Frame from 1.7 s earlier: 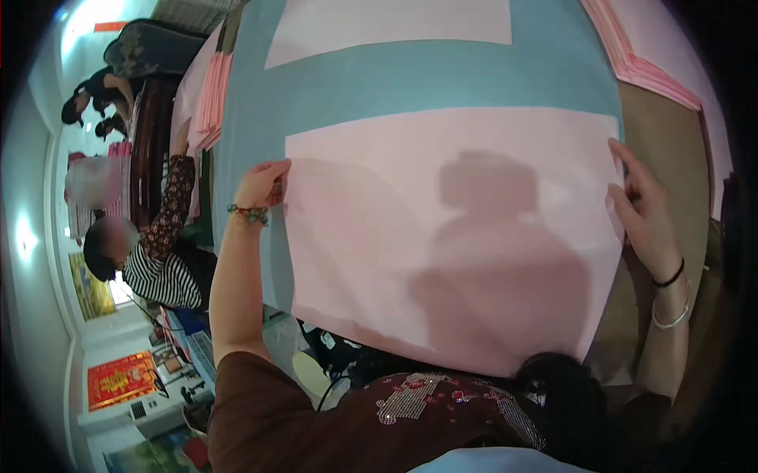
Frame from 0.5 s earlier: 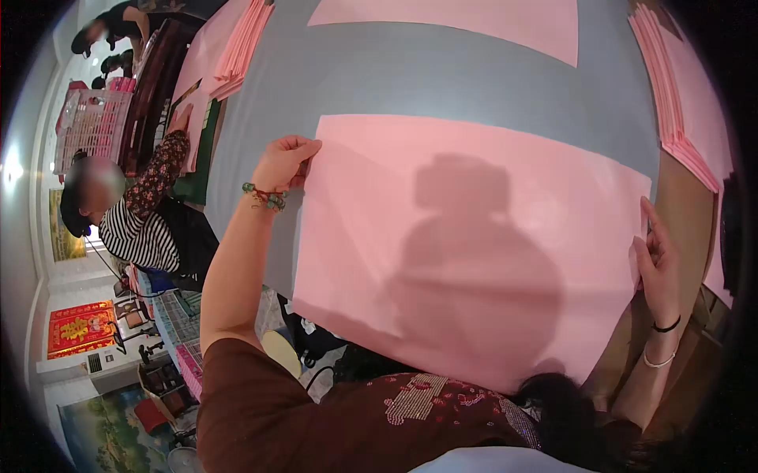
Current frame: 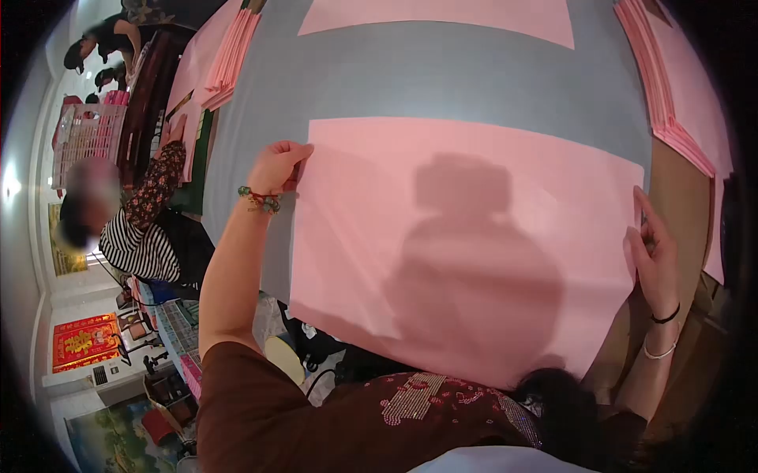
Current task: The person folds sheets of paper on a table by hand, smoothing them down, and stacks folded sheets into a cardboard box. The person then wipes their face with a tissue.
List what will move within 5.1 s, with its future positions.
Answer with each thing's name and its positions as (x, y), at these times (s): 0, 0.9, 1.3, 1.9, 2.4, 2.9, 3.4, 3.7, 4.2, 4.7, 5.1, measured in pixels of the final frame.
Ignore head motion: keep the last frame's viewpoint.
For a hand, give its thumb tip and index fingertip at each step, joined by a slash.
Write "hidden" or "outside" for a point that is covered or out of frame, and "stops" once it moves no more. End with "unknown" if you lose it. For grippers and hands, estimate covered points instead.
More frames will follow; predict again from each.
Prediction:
folded pink paper sheet: (462, 246) (461, 229) (465, 227) (470, 241) stops
left hand: (311, 145)/(303, 156) (308, 143)/(299, 154) (310, 142)/(301, 159) (303, 139)/(295, 147) (456, 192)/(457, 147) stops
right hand: (633, 236)/(638, 188) (643, 217)/(639, 204) (642, 211)/(639, 216) (641, 210)/(641, 189) (640, 208)/(640, 187) (644, 211)/(640, 187) (646, 196)/(651, 177) (438, 232)/(458, 172) (553, 217)/(578, 181) (452, 237)/(481, 186) (384, 327)/(391, 285)

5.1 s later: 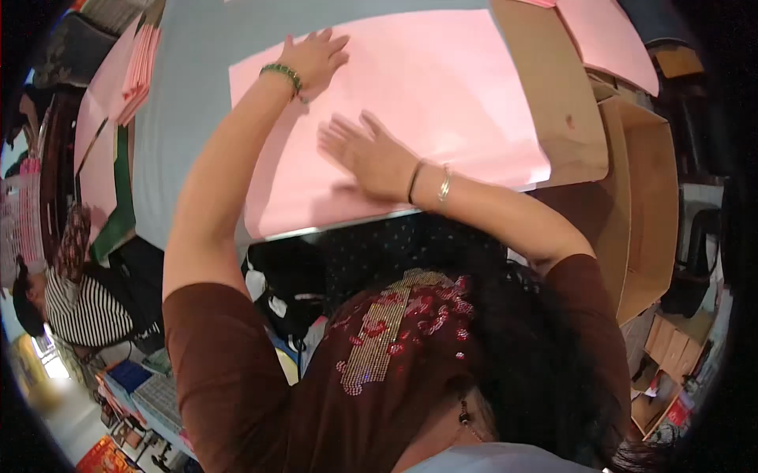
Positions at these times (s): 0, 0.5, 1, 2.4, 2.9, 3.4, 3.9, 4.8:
left hand: (341, 58)/(342, 40) (341, 63)/(340, 43) (343, 64)/(343, 39) (348, 62)/(339, 37) (304, 78)/(299, 51) (347, 226)/(333, 165) (313, 230)/(328, 200) (307, 229)/(323, 200)
right hand: (338, 190)/(327, 145) (261, 185)/(239, 156) (318, 177)/(326, 126) (365, 49)/(373, 19) (429, 33)/(442, 10) (440, 38)/(451, 15) (437, 33)/(438, 19) (477, 186)/(459, 160)

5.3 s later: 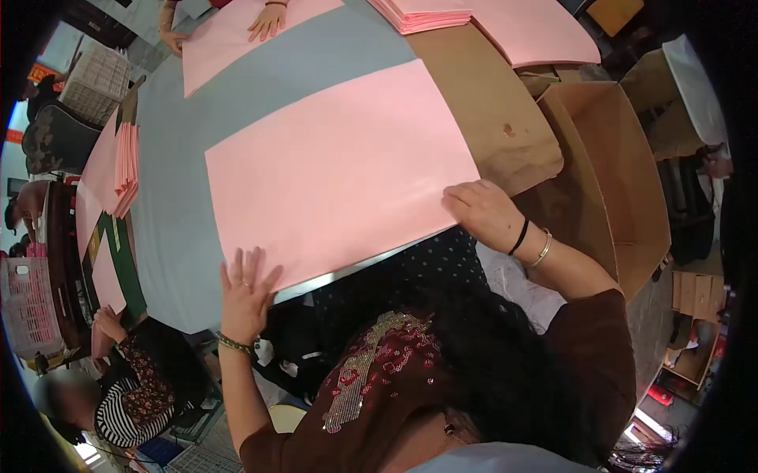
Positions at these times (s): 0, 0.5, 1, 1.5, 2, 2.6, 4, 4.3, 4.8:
folded pink paper sheet: (334, 173) (316, 170) (310, 170) (312, 175) (306, 181) (306, 179) (297, 187) (297, 191) (291, 193)
left hand: (264, 290)/(277, 265) (329, 271)/(330, 247) (334, 257)/(340, 250) (333, 276)/(344, 269) (331, 283)/(339, 276) (321, 286)/(336, 267) (314, 277)/(317, 276) (306, 279)/(307, 274) (298, 277)/(298, 271)
right hand: (462, 213)/(449, 202) (404, 255)/(402, 246) (430, 225)/(404, 195) (442, 230)/(432, 214) (464, 160)/(459, 145) (436, 110)/(449, 107) (423, 112)/(416, 95) (400, 143)/(384, 118) (388, 144)/(372, 121)

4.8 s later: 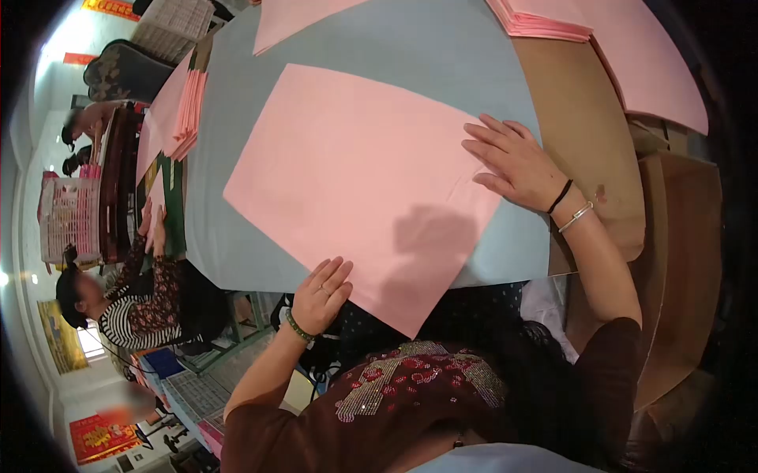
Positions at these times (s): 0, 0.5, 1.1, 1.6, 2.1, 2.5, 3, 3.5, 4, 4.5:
folded pink paper sheet: (361, 187) (352, 166) (355, 160) (357, 160) (284, 209) stops
left hand: (343, 288)/(345, 283) (318, 258)/(316, 257) (293, 236)/(289, 232) (290, 237)/(293, 226) (293, 243)/(298, 229) (327, 220)/(335, 203) (292, 287)/(295, 277) (274, 272)/(273, 262) (274, 260)/(275, 252) (290, 324)/(290, 318)
right hand: (482, 177)/(470, 143) (475, 198)/(477, 168) (452, 248)/(463, 225) (452, 246)/(464, 222) (461, 305)/(465, 292) (450, 351)/(453, 343) (437, 350)/(439, 339) (421, 329)/(419, 321) (408, 311)/(407, 301) (388, 318)/(381, 308)

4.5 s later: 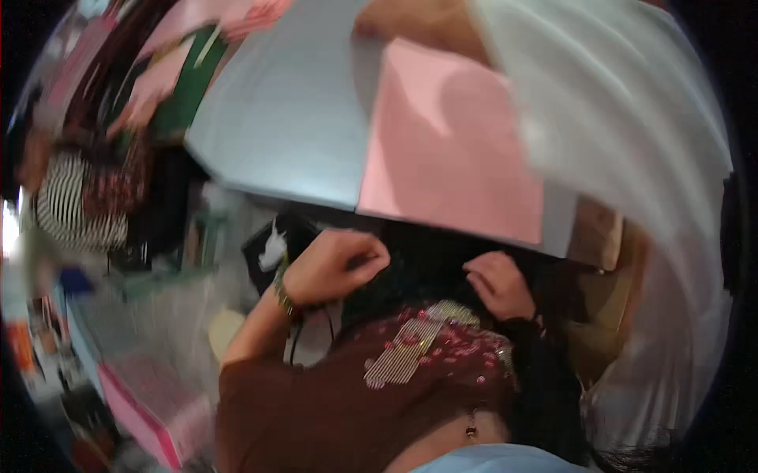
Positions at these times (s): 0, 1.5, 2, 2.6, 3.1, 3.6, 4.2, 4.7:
white tissue: hidden (449, 435) outside outside outside outside outside (391, 415)
left hand: (379, 264)/(377, 258) (413, 452)/(402, 454) outside outside outside outside outside (396, 427)/(400, 383)
right hand: (470, 282)/(469, 270) (456, 427)/(457, 422) (424, 191)/(437, 142) (441, 113)/(393, 108) outside outside outside (412, 420)/(400, 429)

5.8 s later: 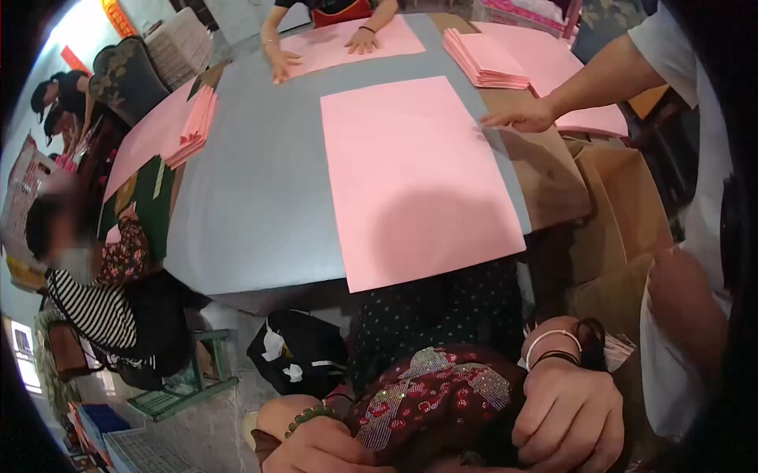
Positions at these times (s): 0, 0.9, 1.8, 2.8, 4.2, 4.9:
left hand: outside (510, 351)/(511, 342) (492, 241)/(421, 250) (381, 199)/(372, 173) (350, 225)/(347, 210) (351, 230)/(352, 220)
right hand: outside (519, 264)/(502, 237) (533, 223)/(518, 214) (479, 213)/(490, 216) (410, 211)/(421, 216) (427, 228)/(430, 223)

